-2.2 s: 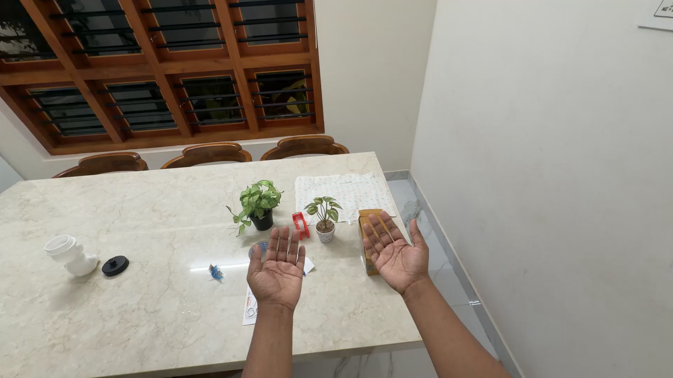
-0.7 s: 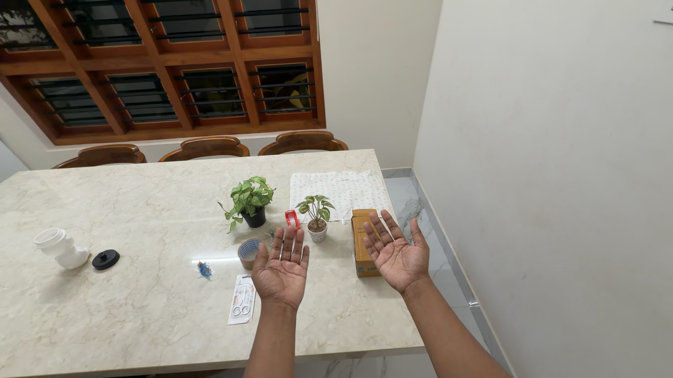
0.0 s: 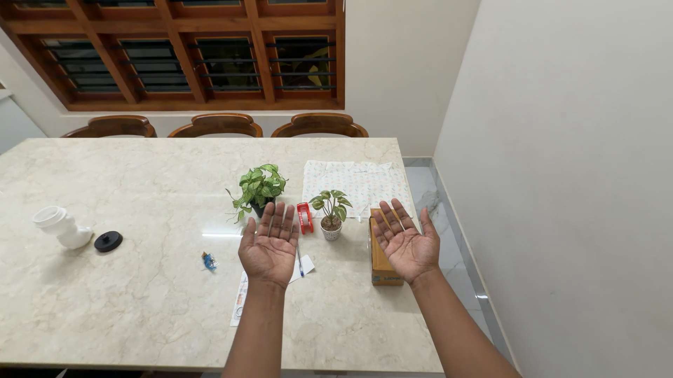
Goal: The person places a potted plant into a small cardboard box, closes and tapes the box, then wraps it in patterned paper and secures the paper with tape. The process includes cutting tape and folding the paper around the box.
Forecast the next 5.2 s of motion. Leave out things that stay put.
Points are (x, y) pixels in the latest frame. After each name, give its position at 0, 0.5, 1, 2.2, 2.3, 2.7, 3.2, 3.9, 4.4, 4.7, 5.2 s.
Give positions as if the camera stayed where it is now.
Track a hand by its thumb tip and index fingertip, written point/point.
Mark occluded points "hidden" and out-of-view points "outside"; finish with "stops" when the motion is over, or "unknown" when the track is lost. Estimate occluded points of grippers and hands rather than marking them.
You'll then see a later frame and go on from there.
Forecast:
brown cardboard box: (383, 250) (383, 250) (383, 250) (383, 250) (383, 250) (383, 250) (383, 250) (382, 218) (371, 133) (358, 127) (341, 124)
left hand: (251, 218)/(271, 204) (227, 193)/(243, 184) (186, 188)/(202, 180) (298, 131)/(310, 128) (306, 128)/(318, 126) (327, 136)/(338, 135) (357, 195)/(367, 203) (378, 234)/(365, 220) (365, 155)/(355, 128) (340, 136)/(337, 116) (328, 112)/(319, 108)
right hand: (424, 208)/(393, 201) (393, 181)/(369, 178) (364, 163)/(345, 164) (396, 129)/(380, 131) (403, 129)/(386, 131) (410, 148)/(399, 150) (399, 201)/(401, 199) (387, 208)/(398, 204) (370, 156)/(390, 114) (352, 148)/(378, 107) (346, 151)/(360, 102)

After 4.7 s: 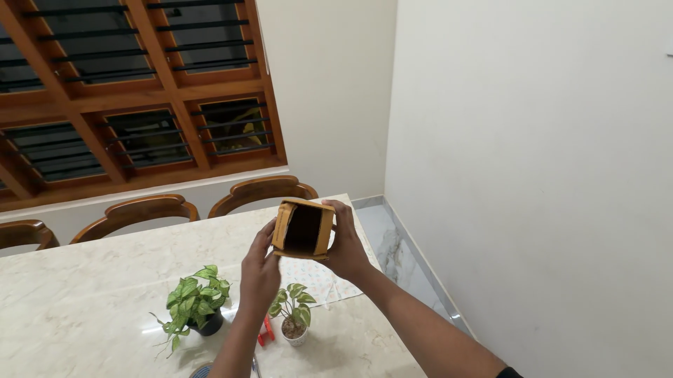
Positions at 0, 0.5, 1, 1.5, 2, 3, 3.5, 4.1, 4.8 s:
brown cardboard box: (303, 229) (282, 231) (273, 217) (280, 230) (250, 242) (328, 303) (357, 356) (350, 354) (350, 354)
left hand: (282, 243)/(275, 216) (261, 222)/(250, 214) (244, 215)/(241, 218) (235, 210)/(242, 217) (206, 239)/(239, 230) (310, 301)/(302, 289) (354, 349)/(338, 342) (299, 360)/(264, 360) (313, 329)/(281, 312)
right hand: (299, 254)/(323, 202) (293, 260)/(300, 198) (278, 211)/(299, 185) (316, 190)/(309, 199) (291, 199)/(285, 201) (348, 286)/(334, 284) (375, 320)/(363, 344) (357, 309)/(371, 287) (315, 316)/(319, 288)

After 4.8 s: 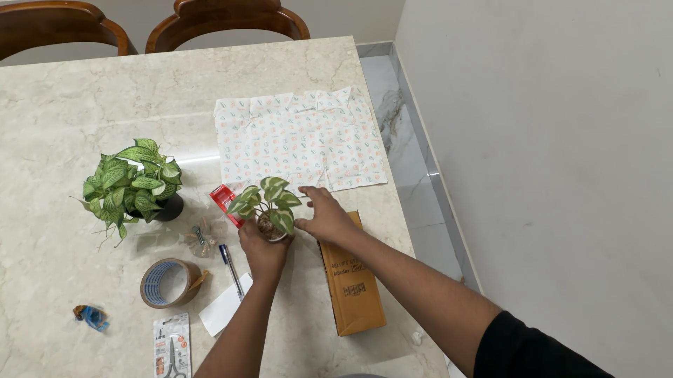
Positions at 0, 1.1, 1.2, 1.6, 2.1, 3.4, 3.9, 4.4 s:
small plant in white speckled pot: (269, 213) hidden hidden hidden hidden outside (367, 231) (358, 204)
left hand: (293, 234)/(253, 213) outside outside outside outside (217, 261)/(220, 213) (313, 261)/(290, 242) (327, 261)/(308, 230)
right hand: (296, 224)/(302, 189) outside outside outside outside (262, 304)/(229, 228) (340, 245)/(334, 188) (353, 222)/(336, 190)

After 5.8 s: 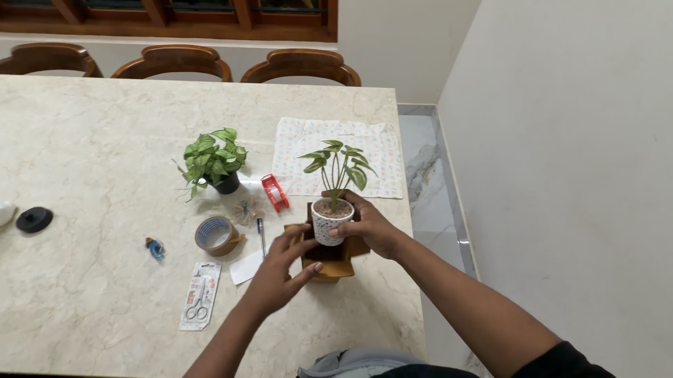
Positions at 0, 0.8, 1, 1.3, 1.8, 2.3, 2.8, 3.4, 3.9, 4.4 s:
brown cardboard box: (327, 255) (324, 256) (313, 247) (311, 252) (312, 246) (312, 239) (312, 240) (310, 240) (305, 229) (273, 119)
small plant in white speckled pot: (333, 202) (333, 199) (329, 198) (316, 211) (313, 235) (313, 235) (305, 227) (312, 237) (308, 221) hidden
left hand: (321, 269)/(317, 241) (314, 274)/(309, 214) (307, 269)/(300, 208) (310, 269)/(299, 207) (304, 264)/(300, 229) (309, 275)/(295, 209) (307, 252)/(295, 214) (281, 227)/(255, 210) (300, 266)/(281, 229) (243, 108)/(274, 112)
right hand: (334, 235)/(323, 196) (326, 237)/(324, 192) (327, 237)/(322, 191) (314, 254)/(311, 206) (318, 258)/(313, 231) (325, 265)/(320, 203) (306, 252)/(304, 242) (328, 226)/(342, 189) (336, 208)/(333, 215) (327, 89)/(301, 82)

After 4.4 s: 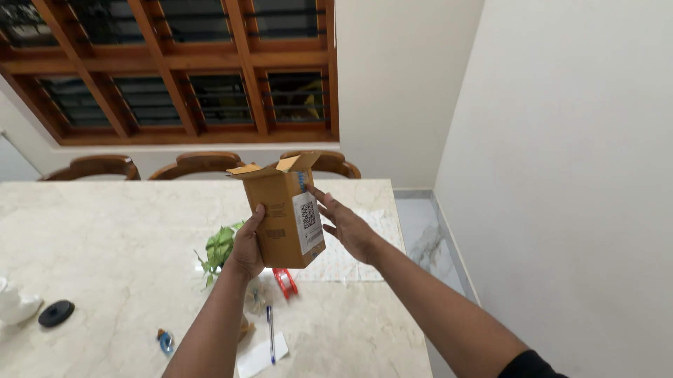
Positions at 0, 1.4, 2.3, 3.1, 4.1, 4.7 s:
brown cardboard box: (285, 213) (314, 304) (308, 310) (309, 314) (313, 314) (314, 318)
left hand: (261, 205)/(285, 206) (310, 327)/(301, 299) (298, 319)/(294, 306) (299, 305)/(273, 286) (313, 321)/(300, 299) (316, 322)/(303, 299)
right hand: (329, 190)/(308, 183) (337, 332)/(331, 296) (312, 285)/(307, 257) (317, 306)/(307, 296) (329, 293)/(334, 265) (322, 315)/(318, 288)

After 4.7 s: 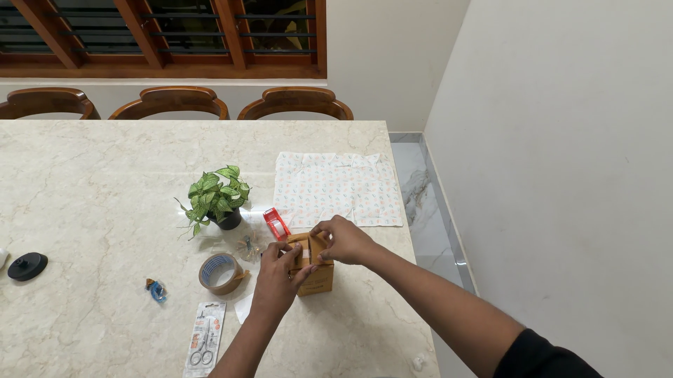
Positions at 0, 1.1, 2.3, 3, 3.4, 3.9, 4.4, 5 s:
left hand: (314, 268)/(300, 246) (288, 263)/(281, 251) (306, 287)/(281, 232) (320, 277)/(283, 229) (318, 286)/(298, 257) (305, 273)/(293, 255) (300, 259)/(285, 243) (300, 256)/(290, 243)
right hand: (320, 261)/(314, 235) (329, 255)/(319, 240) (320, 227)/(330, 211) (316, 260)/(314, 239) (316, 259)/(313, 217) (318, 252)/(303, 241) (315, 259)/(309, 249) (315, 258)/(311, 249)

